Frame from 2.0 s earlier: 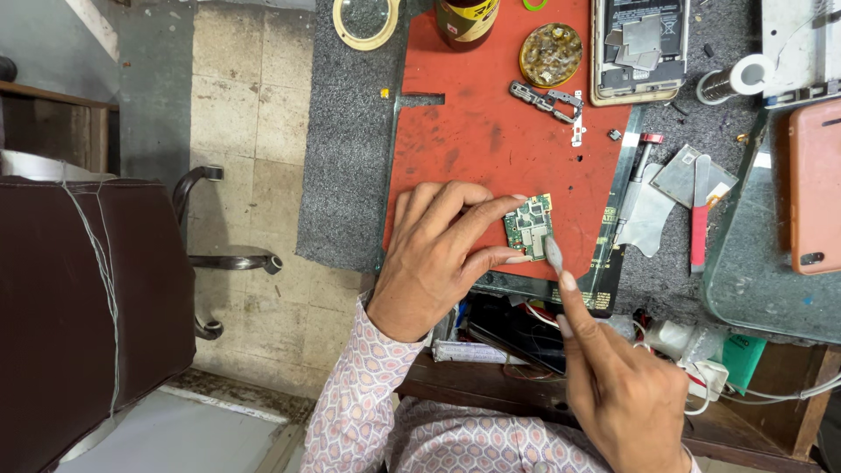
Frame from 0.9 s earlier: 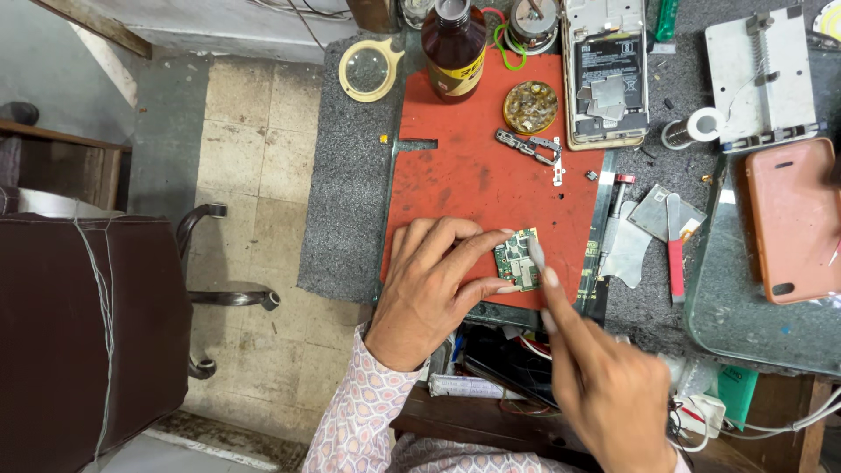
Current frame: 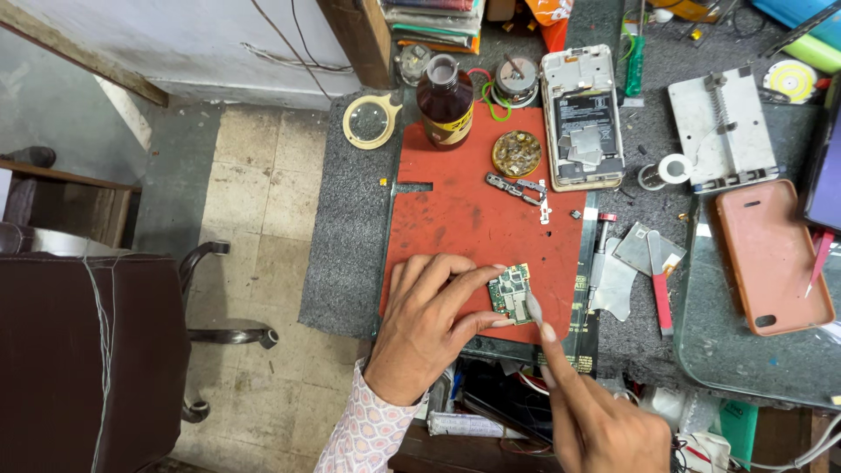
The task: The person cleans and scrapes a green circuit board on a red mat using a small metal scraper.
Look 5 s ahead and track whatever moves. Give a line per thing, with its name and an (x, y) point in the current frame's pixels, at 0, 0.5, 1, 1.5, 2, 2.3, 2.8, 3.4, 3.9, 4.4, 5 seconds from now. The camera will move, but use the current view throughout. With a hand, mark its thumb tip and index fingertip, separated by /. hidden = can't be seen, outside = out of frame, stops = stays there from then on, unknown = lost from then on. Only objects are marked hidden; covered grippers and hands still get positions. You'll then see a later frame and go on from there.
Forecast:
small grey brush-like scraper: (537, 317) (534, 314) (526, 307) (523, 297) (509, 288) (512, 312) (509, 307) (505, 293) (508, 296) (517, 310) (529, 308)
right hand: (549, 379)/(541, 321) (545, 377)/(537, 319) (538, 371)/(532, 319) (536, 358)/(529, 309) (524, 348)/(517, 303) (528, 376)/(516, 321) (524, 369)/(514, 315) (522, 355)/(514, 307) (526, 361)/(518, 313) (534, 374)/(526, 322) (541, 367)/(535, 319)

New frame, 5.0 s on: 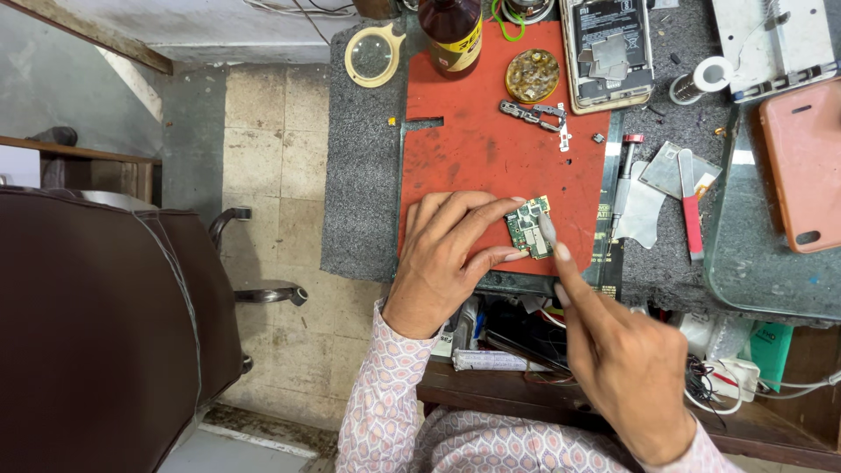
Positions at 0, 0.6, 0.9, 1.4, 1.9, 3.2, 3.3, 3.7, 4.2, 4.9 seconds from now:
small grey brush-like scraper: (551, 236) (543, 209) (555, 246) (559, 250) (557, 243) (558, 249) (555, 240) (558, 246) (554, 245) (543, 214)
right hand: (565, 297)/(558, 247) (557, 272)/(551, 223) (571, 312)/(561, 254) (570, 313)/(564, 258) (570, 308)/(564, 254) (571, 314)/(564, 258) (569, 305)/(562, 252) (570, 311)/(563, 255) (565, 309)/(558, 255) (557, 280)/(549, 228)

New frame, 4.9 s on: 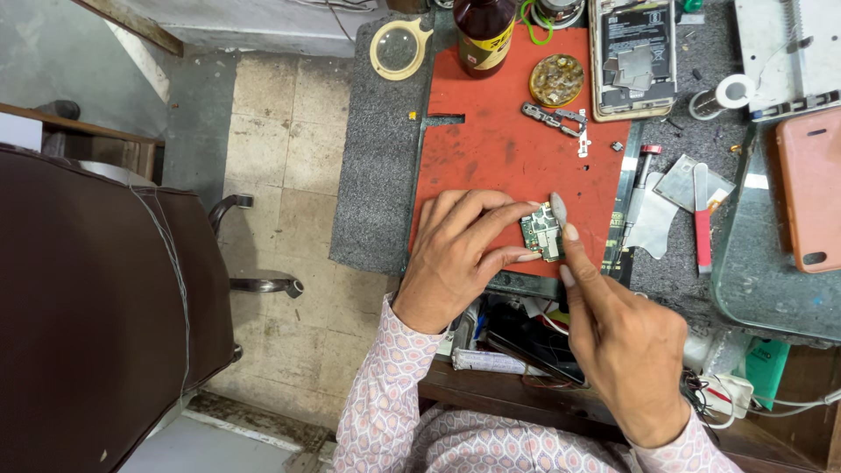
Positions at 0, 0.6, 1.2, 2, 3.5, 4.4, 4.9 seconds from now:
small grey brush-like scraper: (561, 217) (568, 239) (571, 250) (567, 226) (570, 248) (564, 226) (565, 224)
right hand: (571, 283)/(567, 231) (577, 304)/(575, 251) (579, 314)/(577, 258) (575, 296)/(575, 243) (579, 311)/(576, 259) (575, 294)/(570, 239) (574, 293)/(575, 240)

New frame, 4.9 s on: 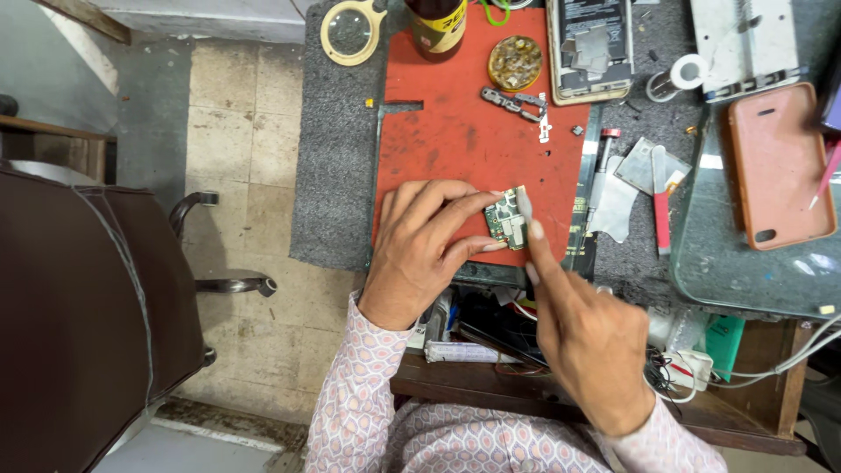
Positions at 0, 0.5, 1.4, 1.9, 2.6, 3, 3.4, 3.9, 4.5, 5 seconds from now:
small grey brush-like scraper: (527, 213) (530, 217) (529, 210) (528, 211) (537, 236) (542, 249) (535, 230) (521, 205) (523, 224) (525, 227)
right hand: (538, 281)/(536, 228) (542, 285)/(539, 232) (541, 279)/(539, 226) (539, 279)/(536, 226) (548, 300)/(543, 245) (554, 312)/(548, 257) (545, 297)/(544, 244) (533, 270)/(527, 215) (533, 287)/(531, 234) (533, 293)/(530, 239)

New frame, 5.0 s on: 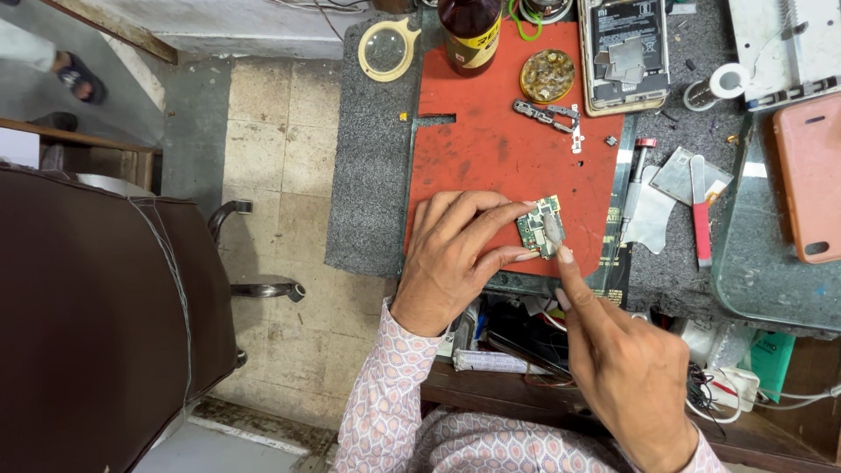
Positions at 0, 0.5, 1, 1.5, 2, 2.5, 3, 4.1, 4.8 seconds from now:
small grey brush-like scraper: (557, 238) (554, 221) (553, 212) (555, 227) (559, 239) (552, 218) (621, 203) (594, 221) (601, 225)
left hand: (526, 258)/(524, 204) (525, 257)/(526, 201) (526, 259)/(529, 200) (533, 263)/(532, 202) (534, 263)/(533, 197) (535, 259)/(534, 195) (532, 256)/(532, 194) (541, 265)/(534, 203) (547, 264)/(541, 203)
right hand: (565, 304)/(562, 249) (563, 287)/(559, 234) (560, 276)/(557, 224) (565, 293)/(558, 236) (569, 304)/(564, 249) (568, 283)/(561, 230) (675, 247)/(652, 191) (605, 217)/(626, 224) (605, 220)/(627, 223)

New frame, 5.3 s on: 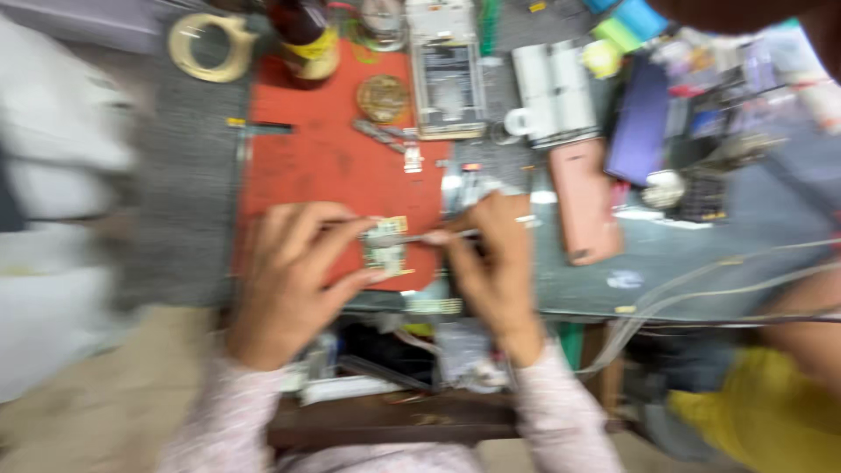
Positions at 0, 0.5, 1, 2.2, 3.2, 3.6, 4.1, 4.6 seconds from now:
small grey brush-like scraper: (423, 238) (436, 236) (445, 233) (445, 231) (449, 220) (448, 221) (453, 220) (453, 225)
green circuit board: (385, 247) (398, 246) (409, 246) stops
left hand: (381, 279)/(369, 220) (396, 279)/(385, 219) (410, 278)/(396, 220) (409, 282)/(397, 215) (411, 279)/(395, 209) stops
right hand: (434, 236)/(443, 235) (448, 230)/(465, 229) (455, 227)/(472, 226) (454, 235)/(458, 229) (450, 220)/(458, 217) (449, 220)/(459, 219) (451, 220)/(460, 219) (450, 227)/(461, 222)

